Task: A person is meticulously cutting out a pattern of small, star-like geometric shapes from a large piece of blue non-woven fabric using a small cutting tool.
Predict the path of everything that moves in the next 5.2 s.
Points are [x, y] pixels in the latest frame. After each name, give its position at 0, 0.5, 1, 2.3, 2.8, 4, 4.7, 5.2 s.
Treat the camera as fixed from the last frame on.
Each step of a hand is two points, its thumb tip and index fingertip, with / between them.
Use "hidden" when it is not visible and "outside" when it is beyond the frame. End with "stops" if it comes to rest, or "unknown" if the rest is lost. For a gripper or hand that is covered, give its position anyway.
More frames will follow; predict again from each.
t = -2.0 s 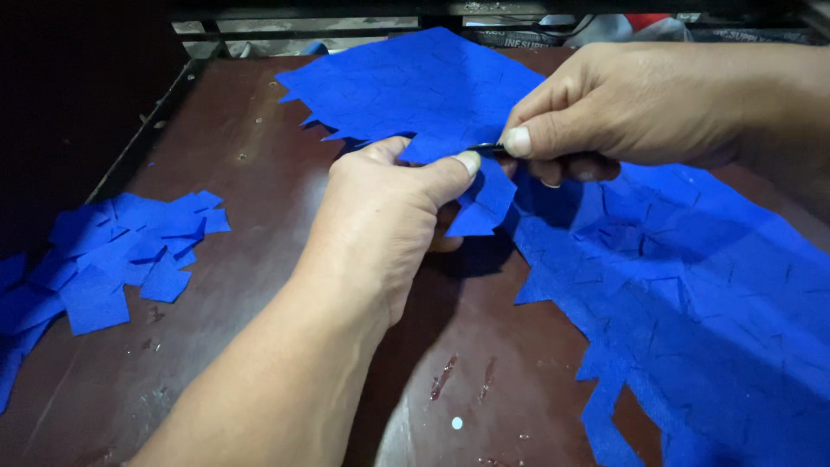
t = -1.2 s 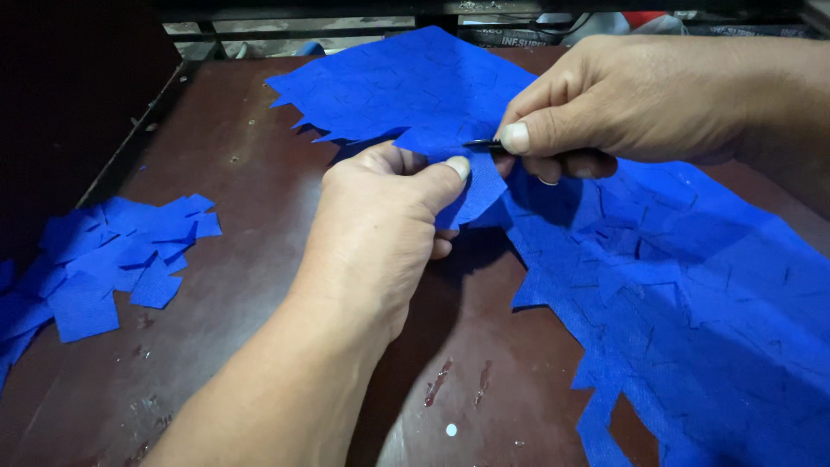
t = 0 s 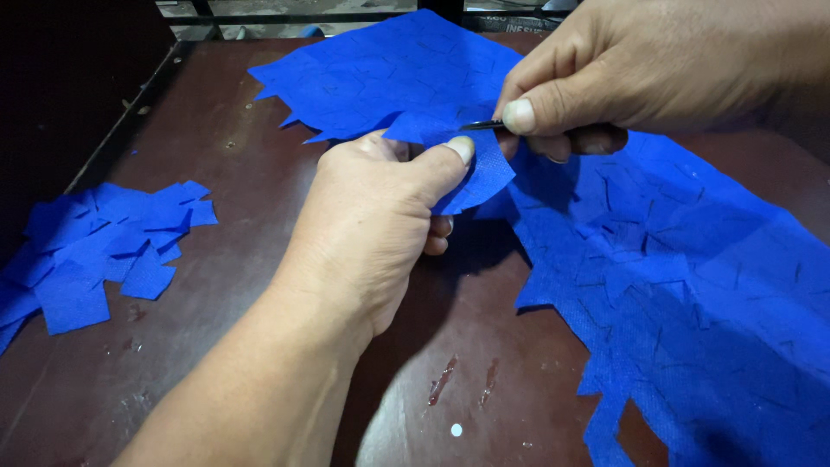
black thread snips: [497, 125] [487, 135] [471, 140] [457, 126] [576, 176] [603, 171] [585, 195] [576, 210]
large blue fabric sheet: [568, 208] [566, 210] [565, 212] [563, 212] [556, 264] stops
small blue fabric cutout: hidden hidden hidden [489, 183] [495, 179] [500, 153] [461, 132] [467, 126]
left hand: [468, 141]/[458, 166] [472, 149]/[444, 163] [475, 158]/[451, 158] [491, 153]/[446, 179] [489, 181]/[483, 129] [478, 149]/[458, 169] [461, 141]/[453, 158] [466, 140]/[455, 154]
right hand: [504, 125]/[515, 165] [494, 136]/[534, 173] [481, 138]/[502, 174] [467, 124]/[495, 155] [566, 81]/[514, 143] [570, 110]/[541, 140] [581, 121]/[522, 148] [558, 138]/[521, 152]

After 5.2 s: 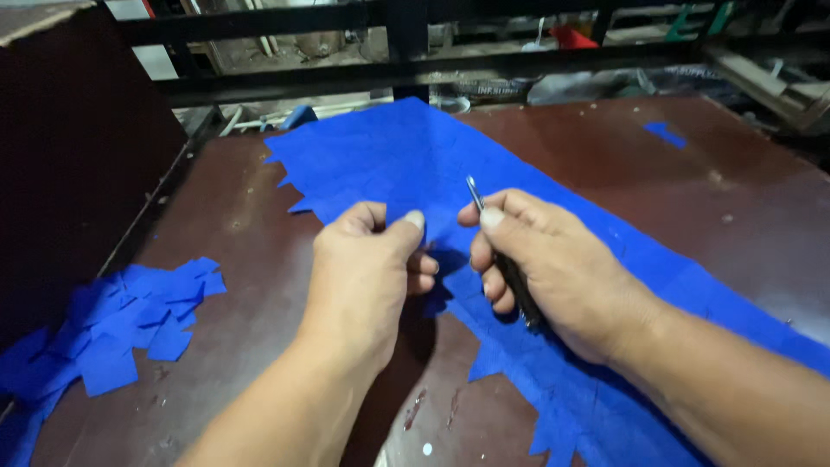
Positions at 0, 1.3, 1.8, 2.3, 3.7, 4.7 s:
black thread snips: [506, 263] [450, 235] [449, 234] [451, 233] [453, 238] [453, 231]
right hand: [484, 211]/[462, 221] [454, 237]/[445, 266] stops

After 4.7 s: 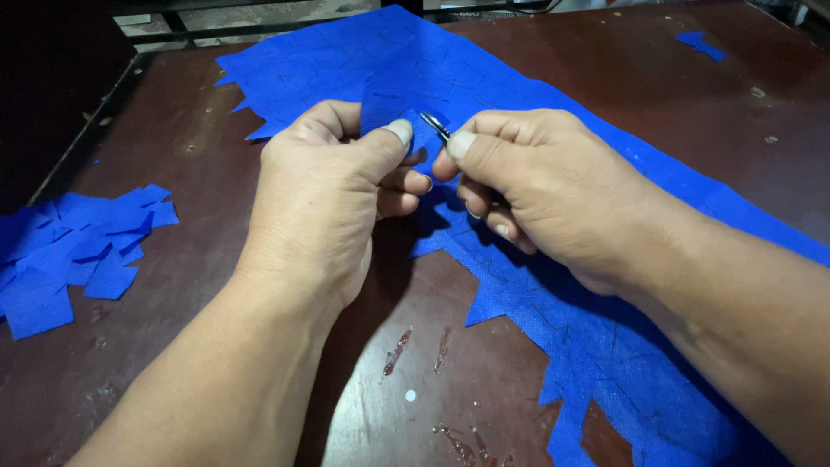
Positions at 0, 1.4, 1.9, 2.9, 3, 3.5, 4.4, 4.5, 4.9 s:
black thread snips: [446, 137] [442, 163] [433, 156] [436, 145] [436, 145] [438, 146] [442, 146] [439, 145] [447, 148]
small blue fabric cutout: [402, 104] [401, 119] [403, 116] [413, 118] [413, 118] [404, 110] [427, 122] stops
left hand: [406, 124]/[394, 128] [382, 116]/[357, 120] [383, 109]/[363, 121] [400, 117]/[379, 126] [400, 117]/[379, 126] [385, 102]/[361, 116] [412, 133]/[396, 138] [411, 137]/[389, 132] [408, 132]/[387, 127]
right hand: [453, 144]/[439, 180] [439, 149]/[429, 192] [437, 150]/[427, 193] [443, 150]/[433, 189] [441, 150]/[433, 188] [447, 146]/[430, 186] [451, 147]/[438, 188] [451, 149]/[438, 186] [454, 141]/[447, 183]

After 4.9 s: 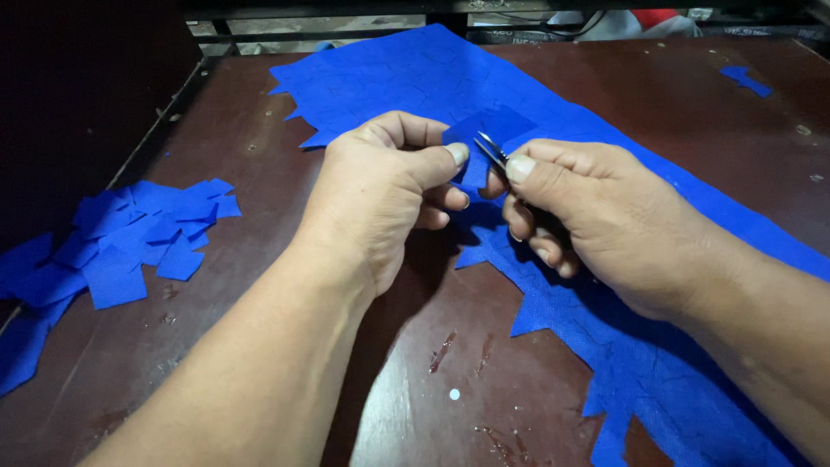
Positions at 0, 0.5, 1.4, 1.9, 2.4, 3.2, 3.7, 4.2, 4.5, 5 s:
small blue fabric cutout: [482, 139] [484, 143] [472, 125] [474, 124] [478, 123] [457, 127] [466, 132] [463, 126] [462, 124] [473, 124]
left hand: [466, 147]/[447, 142] [469, 152]/[448, 148] [462, 135]/[443, 131] [467, 137]/[450, 138] [470, 139]/[456, 135] [452, 127]/[428, 136] [466, 137]/[449, 135] [470, 134]/[443, 150] [469, 131]/[442, 151] [481, 138]/[448, 154]
right hand: [510, 159]/[497, 197] [514, 162]/[515, 207] [508, 159]/[490, 199] [506, 161]/[494, 199] [498, 166]/[503, 202] [512, 152]/[483, 191] [510, 154]/[486, 191] [511, 156]/[488, 189] [509, 159]/[489, 190] [509, 157]/[495, 191]

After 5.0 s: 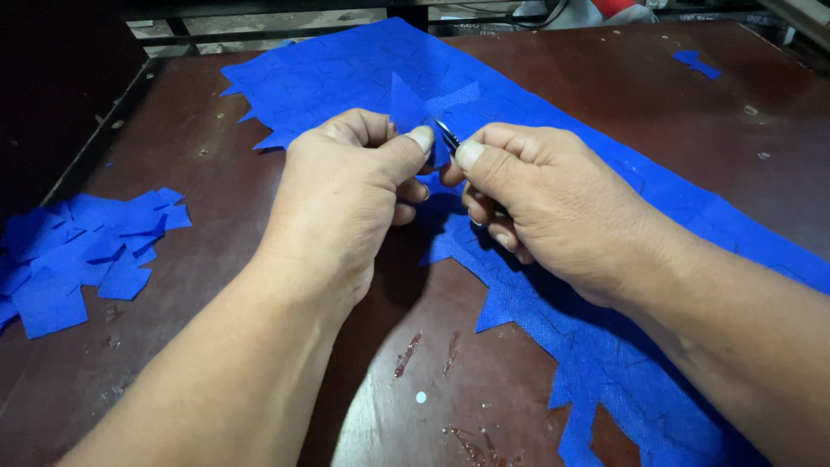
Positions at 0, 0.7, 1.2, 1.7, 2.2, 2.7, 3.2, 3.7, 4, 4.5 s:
black thread snips: [454, 145] [454, 144] [462, 150] [467, 172] [468, 170] [469, 173] [467, 169] [463, 167] [463, 160] [475, 156]
small blue fabric cutout: [423, 117] [431, 118] [422, 139] [419, 139] [423, 135] [423, 138] [419, 139] [418, 137] [427, 133] [447, 133]
left hand: [433, 131]/[399, 149] [438, 135]/[410, 152] [403, 142]/[406, 127] [397, 130]/[394, 123] [412, 137]/[396, 113] [408, 126]/[406, 130] [407, 143]/[407, 137] [402, 123]/[386, 141] [412, 120]/[405, 151] [437, 135]/[423, 170]
right hand: [461, 149]/[450, 185] [457, 149]/[461, 190] [470, 141]/[449, 182] [464, 147]/[440, 190] [466, 147]/[441, 190] [460, 150]/[446, 188] [466, 149]/[443, 187] [464, 149]/[443, 191] [462, 143]/[447, 186] [470, 136]/[477, 185]

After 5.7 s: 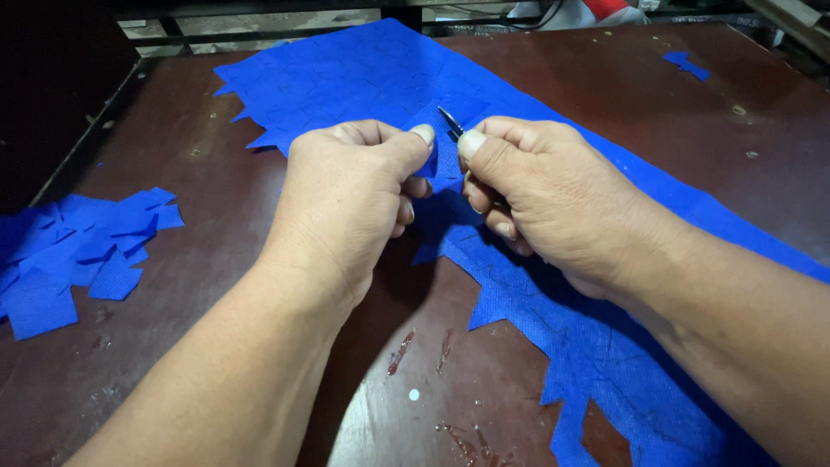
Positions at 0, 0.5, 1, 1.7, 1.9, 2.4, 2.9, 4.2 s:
black thread snips: [459, 135] [457, 139] [461, 132] [485, 145] [513, 171] [501, 168] [473, 130] [507, 125]
small blue fabric cutout: [441, 135] [440, 136] [445, 137] [434, 130] [406, 130] [396, 131] [404, 132] [448, 179]
left hand: [429, 131]/[421, 166] [428, 132]/[420, 167] [436, 136]/[419, 174] [428, 130]/[411, 164] [402, 146]/[389, 125] [394, 147]/[387, 130] [402, 147]/[385, 117] [438, 194]/[447, 148]
right hand: [461, 135]/[477, 188] [462, 138]/[478, 189] [461, 134]/[481, 183] [479, 122]/[462, 156] [502, 111]/[471, 142] [481, 117]/[460, 151] [477, 129]/[456, 157] [464, 143]/[468, 128]

